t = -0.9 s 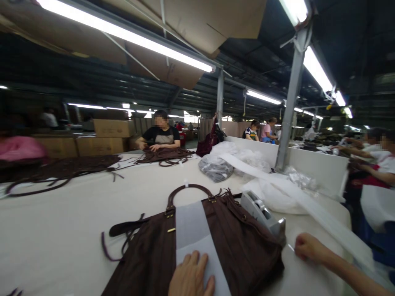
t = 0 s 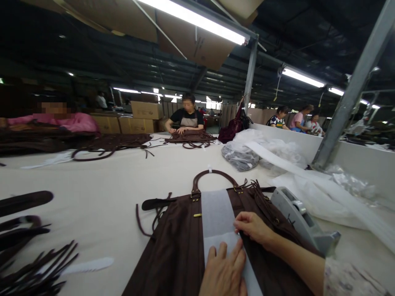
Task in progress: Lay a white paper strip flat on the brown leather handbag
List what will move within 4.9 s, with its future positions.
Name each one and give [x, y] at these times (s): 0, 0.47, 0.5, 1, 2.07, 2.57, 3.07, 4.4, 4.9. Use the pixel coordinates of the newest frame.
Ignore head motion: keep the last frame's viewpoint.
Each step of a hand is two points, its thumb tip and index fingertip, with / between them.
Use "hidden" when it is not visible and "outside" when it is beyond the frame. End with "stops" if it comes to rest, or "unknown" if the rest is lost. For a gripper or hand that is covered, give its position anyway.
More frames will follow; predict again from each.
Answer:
piece of clear tape: hidden hidden hidden hidden hidden [327, 211] [330, 227] [208, 231] [205, 239]
right hand: [234, 224]/[236, 227] [234, 224]/[236, 224] [234, 225]/[237, 223] [231, 234]/[233, 215] [303, 200]/[310, 210] [332, 216]/[339, 222] [327, 234]/[332, 244] [209, 223]/[213, 221] [210, 239]/[211, 223]

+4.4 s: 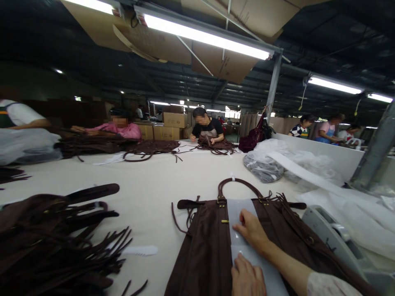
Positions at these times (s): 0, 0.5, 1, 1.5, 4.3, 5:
brown leather handbag: [250, 248] [250, 248] [250, 248] [250, 248] [267, 271] outside
left hand: [249, 276]/[250, 269] [248, 274]/[249, 268] [249, 275]/[253, 271] [211, 267]/[213, 250] [203, 232]/[205, 231] outside
right hand: [237, 227]/[240, 225] [238, 242]/[239, 227] [258, 265]/[247, 250] outside/[242, 272] unknown

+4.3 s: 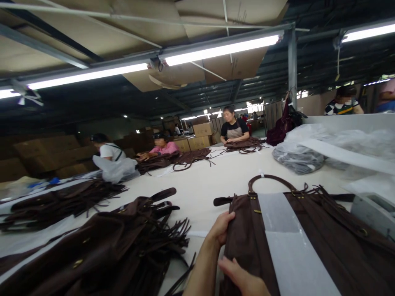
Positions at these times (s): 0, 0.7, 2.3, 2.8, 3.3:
brown leather handbag: [299, 245] [305, 259] [342, 208] [342, 208] [309, 189]
left hand: [239, 214]/[241, 214] outside/[237, 273] [350, 226]/[350, 211] unknown

